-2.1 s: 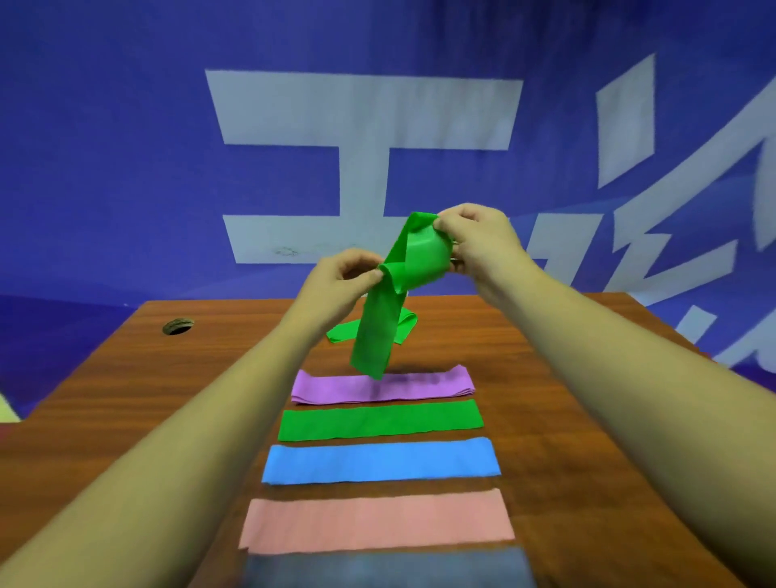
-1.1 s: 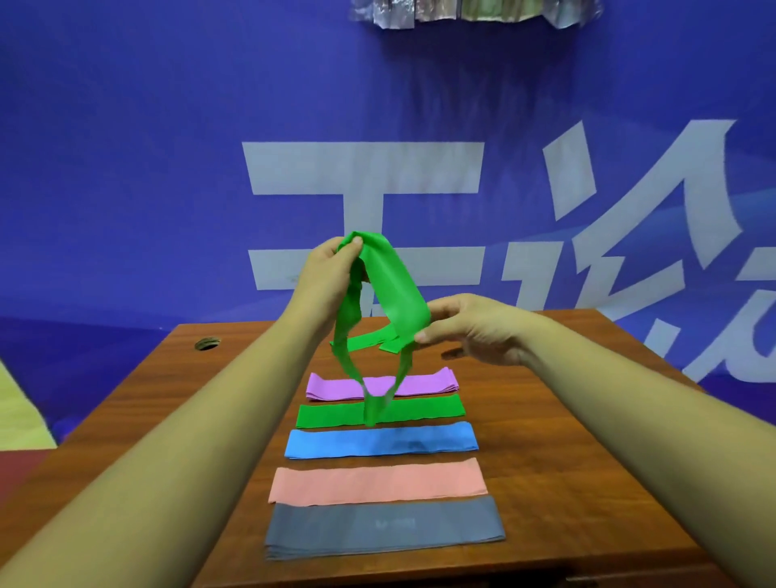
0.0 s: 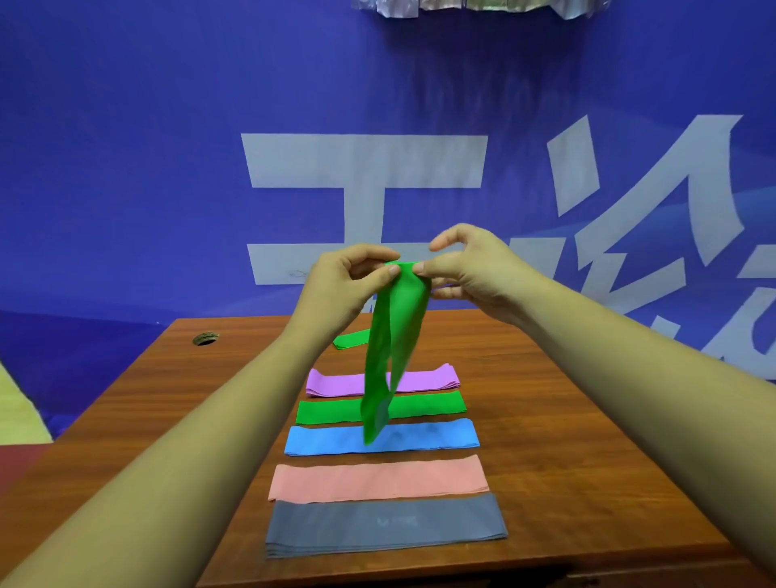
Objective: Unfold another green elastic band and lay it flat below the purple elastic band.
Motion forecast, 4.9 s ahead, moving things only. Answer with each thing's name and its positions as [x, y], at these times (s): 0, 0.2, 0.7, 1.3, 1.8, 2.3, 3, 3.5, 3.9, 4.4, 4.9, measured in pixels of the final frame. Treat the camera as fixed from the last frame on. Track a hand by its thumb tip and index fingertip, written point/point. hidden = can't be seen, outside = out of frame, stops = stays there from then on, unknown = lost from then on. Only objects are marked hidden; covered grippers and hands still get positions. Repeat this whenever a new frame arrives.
green elastic band: [393, 337] [408, 337] [402, 352] [395, 352] [393, 369] [381, 404] stops
green elastic band: [354, 339] [354, 339] [354, 339] [354, 339] [354, 339] [354, 339] [354, 339] [354, 339] [353, 309] [347, 310] [375, 361]
left hand: [393, 270]/[397, 259] [392, 267]/[396, 262] [392, 264]/[404, 282] [389, 379]/[393, 381] [310, 402]/[315, 400] [296, 396]/[299, 400] [297, 387]/[292, 390] [326, 348]/[330, 340] [337, 343]/[337, 340] [306, 302]/[309, 311] [300, 354]/[302, 352]
right hand: [416, 270]/[425, 250] [415, 268]/[410, 266] [422, 265]/[413, 271] [446, 265]/[429, 252] [476, 330]/[475, 322] [452, 387]/[458, 386] [454, 378]/[452, 376] [401, 342]/[401, 337] [395, 340]/[396, 340] [430, 314]/[426, 308] [461, 361]/[464, 339]

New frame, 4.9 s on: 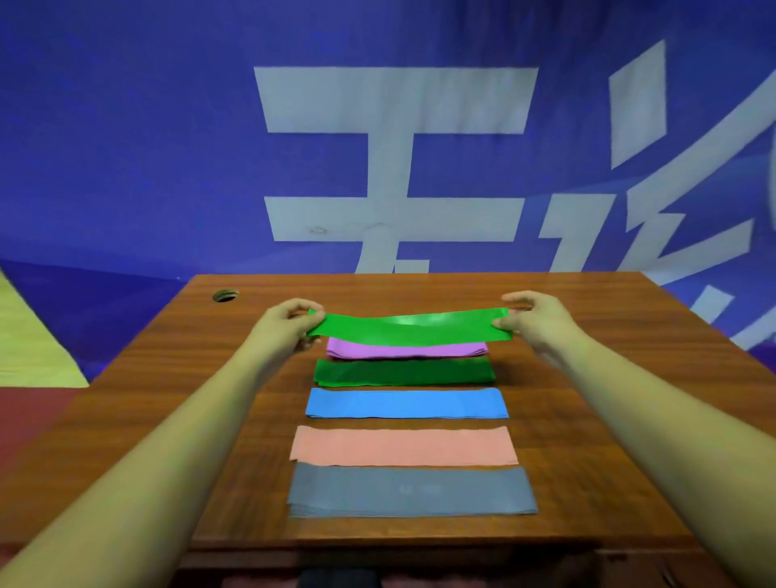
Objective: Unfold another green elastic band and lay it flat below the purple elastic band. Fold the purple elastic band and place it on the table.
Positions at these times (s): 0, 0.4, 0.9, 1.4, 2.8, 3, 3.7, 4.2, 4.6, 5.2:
green elastic band: [409, 329] [412, 341] [409, 349] [401, 362] [394, 358] stops
purple elastic band stack: [407, 350] [407, 350] [407, 350] [407, 350] [394, 346] [394, 347] [390, 341] [410, 330] [429, 321] [447, 333]
left hand: [321, 316]/[324, 314] [319, 338]/[320, 338] [311, 333]/[321, 343] [315, 353]/[314, 361] [336, 332]/[323, 344] [341, 340]/[325, 348] [372, 315]/[361, 310] [399, 321]/[399, 314] [423, 342]/[419, 312] [430, 349]/[429, 317]
right hand: [494, 329]/[498, 305] [503, 326]/[505, 326] [495, 336]/[491, 329] [477, 353]/[489, 360] [402, 345]/[401, 341] [397, 352]/[399, 357] [406, 310]/[397, 321] [413, 322]/[413, 319] [439, 308]/[436, 302] [475, 329]/[476, 326]

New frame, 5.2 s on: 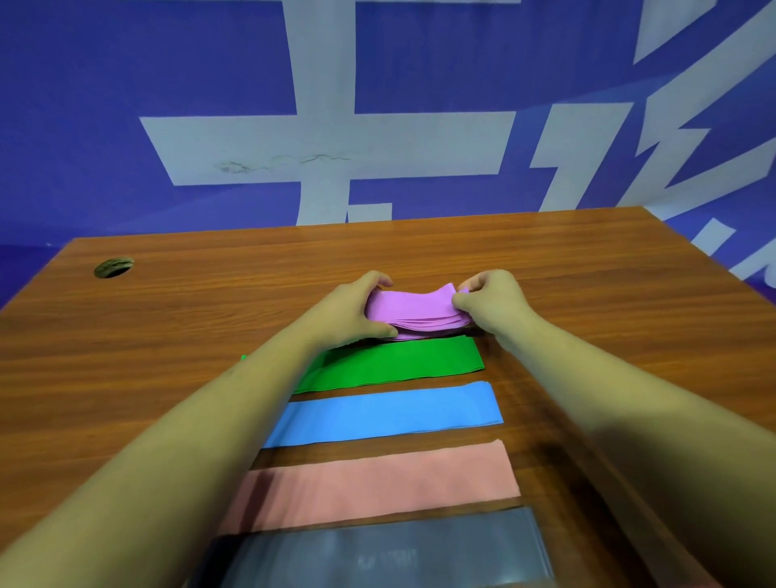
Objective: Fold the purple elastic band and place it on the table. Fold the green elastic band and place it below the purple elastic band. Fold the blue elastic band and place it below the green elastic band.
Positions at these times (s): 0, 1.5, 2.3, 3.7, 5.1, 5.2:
green elastic band stack: [382, 364] [382, 364] [338, 371] [378, 352] [406, 376] [391, 388]
left hand: [396, 333]/[394, 286] [385, 332]/[389, 307] [251, 352]/[246, 352] [364, 318]/[353, 317] [355, 363]/[356, 346] [322, 369]/[322, 361]
right hand: [455, 299]/[456, 295] [448, 320]/[433, 294] [350, 376]/[345, 363] [392, 324]/[390, 317] [447, 345]/[449, 329] [420, 366]/[415, 351]

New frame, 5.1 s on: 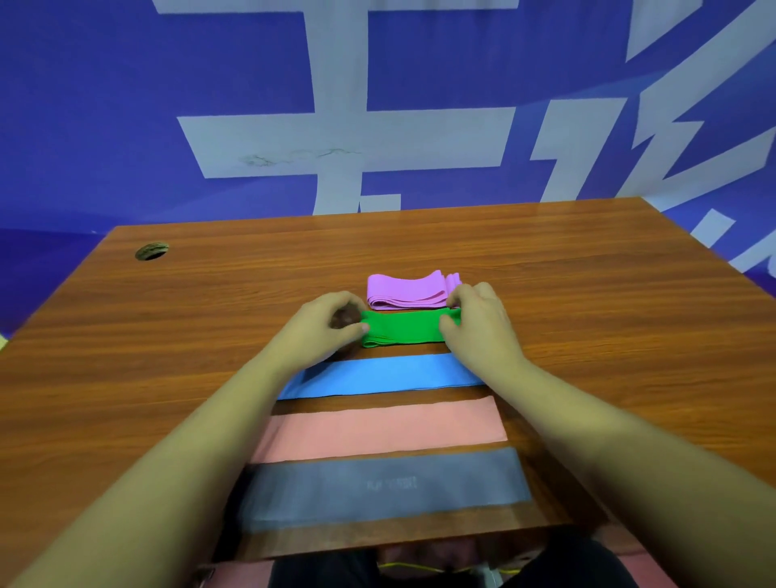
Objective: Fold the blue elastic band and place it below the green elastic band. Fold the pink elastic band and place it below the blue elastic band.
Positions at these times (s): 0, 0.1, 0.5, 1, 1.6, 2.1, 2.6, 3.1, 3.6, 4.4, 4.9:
blue elastic band stack: [386, 375] [386, 375] [354, 379] [356, 379] [400, 360] [419, 341] [418, 360] [404, 369] [413, 370] stops
pink elastic band stack: [381, 429] [381, 429] [381, 429] [381, 429] [381, 429] [381, 429] [381, 429] [381, 429] [352, 434] [343, 444] [406, 421]
left hand: [367, 330]/[368, 316] [339, 335]/[339, 327] [268, 368]/[242, 377] [270, 382]/[264, 377] [394, 347]/[393, 345] [406, 377]/[409, 336] [387, 378]/[387, 342] [341, 376]/[339, 355] [270, 424]/[238, 414] [312, 391]/[293, 367] [394, 411]/[379, 376]
right hand: [448, 316]/[450, 303] [423, 332]/[419, 320] [358, 393]/[362, 390] [363, 398]/[362, 394] [404, 320]/[399, 329] [434, 317]/[432, 308] [452, 358]/[474, 362] [437, 363]/[441, 347] [357, 454]/[360, 447] [362, 392]/[350, 407] [409, 391]/[410, 384]

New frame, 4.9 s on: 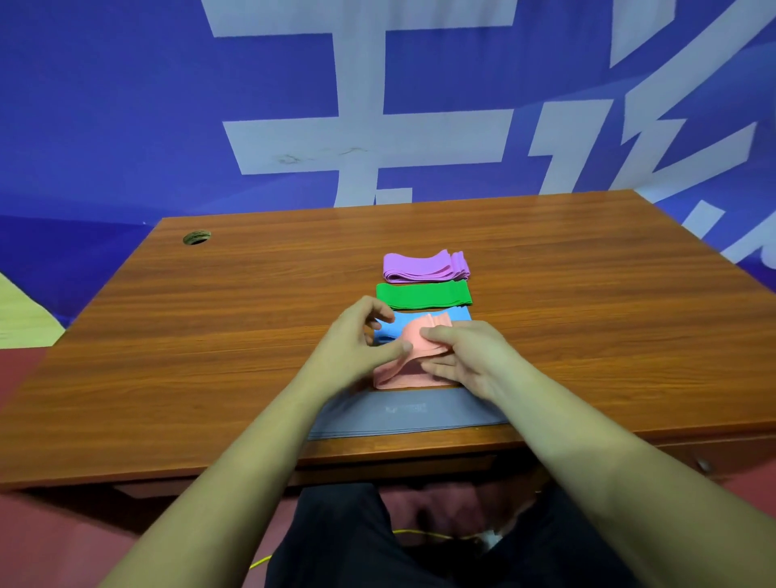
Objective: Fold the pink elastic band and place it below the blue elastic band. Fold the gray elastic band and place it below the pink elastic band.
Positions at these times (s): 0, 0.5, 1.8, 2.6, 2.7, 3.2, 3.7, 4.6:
pink elastic band stack: [416, 354] [441, 357] [432, 362] stops
gray elastic band stack: [404, 411] [404, 411] [372, 412] [385, 411] [387, 410] [433, 400] [444, 396] [430, 406]
left hand: [407, 347]/[394, 322] [405, 381]/[407, 337] [286, 383]/[259, 405] [327, 387]/[313, 376] [369, 381]/[353, 368] [411, 392]/[410, 380] [417, 429]/[416, 379] [392, 426]/[399, 402]
right hand: [418, 334]/[419, 332] [470, 342]/[469, 346] [375, 422]/[368, 416] [387, 420]/[378, 408] [398, 389]/[383, 391] [432, 402]/[426, 386] [475, 382]/[478, 377] [475, 398]/[490, 378]

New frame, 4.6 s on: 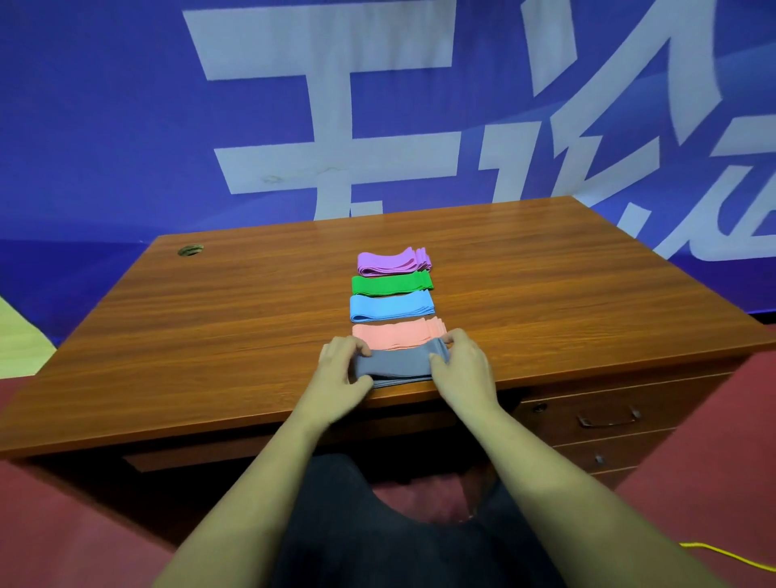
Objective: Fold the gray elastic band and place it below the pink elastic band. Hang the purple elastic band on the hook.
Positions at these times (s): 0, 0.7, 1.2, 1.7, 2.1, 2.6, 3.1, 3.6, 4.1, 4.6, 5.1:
purple elastic band stack: [393, 262] [393, 262] [384, 258] [380, 267] [379, 269] [387, 216] [383, 44] outside outside outside outside
left hand: [366, 378]/[371, 357] [336, 290]/[334, 287] [352, 255]/[358, 250] [353, 267]/[360, 261] [357, 268]/[364, 259] [370, 218]/[374, 211] [380, 34]/[370, 19] outside outside outside outside
right hand: [433, 352]/[444, 337] [421, 282]/[418, 281] [393, 237]/[390, 237] [377, 250]/[370, 253] [368, 254]/[370, 257] [381, 196]/[383, 198] [391, 34]/[395, 44] outside outside outside outside

